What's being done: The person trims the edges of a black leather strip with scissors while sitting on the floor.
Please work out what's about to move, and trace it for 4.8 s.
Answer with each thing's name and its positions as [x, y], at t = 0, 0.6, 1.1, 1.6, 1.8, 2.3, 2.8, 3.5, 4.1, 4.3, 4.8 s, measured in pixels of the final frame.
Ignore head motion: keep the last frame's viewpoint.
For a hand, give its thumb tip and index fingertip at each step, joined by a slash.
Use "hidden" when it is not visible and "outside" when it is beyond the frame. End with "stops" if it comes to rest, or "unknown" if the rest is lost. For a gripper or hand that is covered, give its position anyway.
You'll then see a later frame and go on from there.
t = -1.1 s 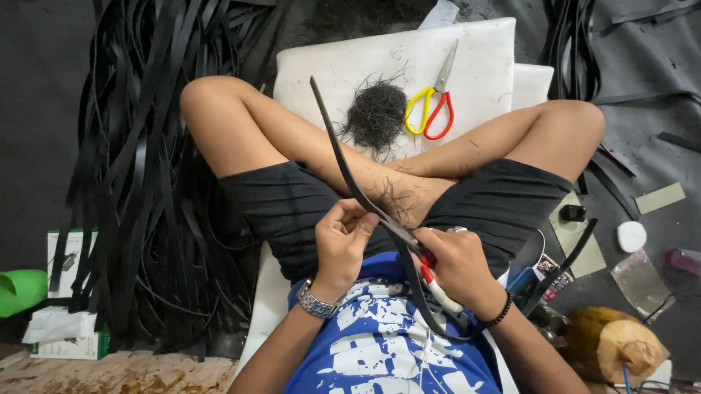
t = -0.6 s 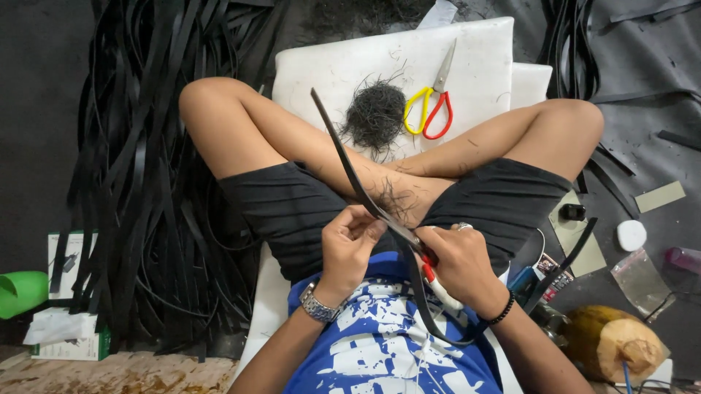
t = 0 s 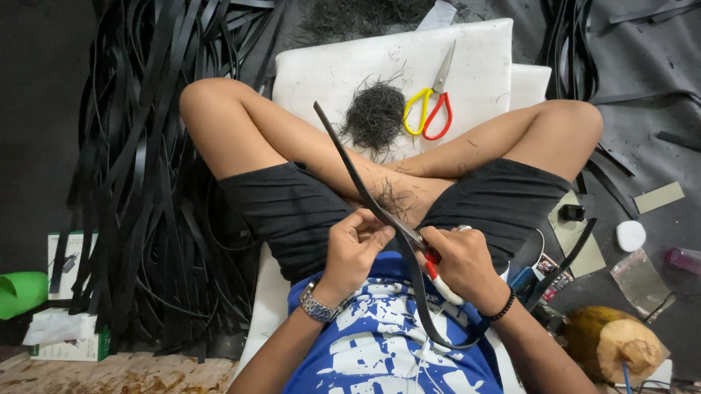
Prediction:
black leather strip: [424, 314] [421, 317] [419, 325] [424, 332] [423, 331] [426, 336] [423, 342] [414, 351] [416, 350] [420, 349] [414, 353]
scissors with red and white wrapped handles: [428, 263] [433, 260] [426, 262] [429, 261] [429, 259] [436, 258] [431, 263] [427, 259] [432, 250] [436, 248] [428, 253]
left hand: [395, 227]/[390, 220] [377, 207]/[373, 197] [384, 212]/[378, 210] [396, 223]/[389, 219] [395, 223]/[388, 220] [395, 215]/[389, 210] [373, 204]/[371, 208] [396, 222]/[390, 223] [391, 206]/[388, 207] [373, 179]/[373, 179] [366, 195]/[366, 197]
right hand: [419, 253]/[423, 250] [406, 255]/[412, 258] [412, 253]/[423, 249] [415, 247]/[424, 247] [418, 246]/[424, 248] [409, 247]/[414, 252] [416, 257]/[416, 245] [412, 248]/[425, 247] [407, 241]/[412, 243] [412, 240]/[419, 241] [408, 245]/[414, 233]

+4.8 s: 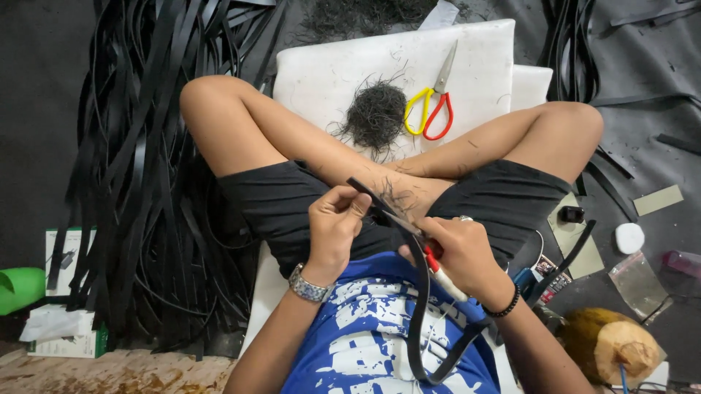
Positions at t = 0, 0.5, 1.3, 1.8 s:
black leather strip: [414, 355] [404, 357] [405, 359] [395, 364]
left hand: [367, 196]/[367, 197] [378, 207]/[374, 206] [375, 208]/[370, 212] [389, 218]/[382, 218]
right hand: [409, 247]/[415, 234] [409, 256]/[413, 244] [424, 249]/[427, 243] [422, 247]/[424, 246]

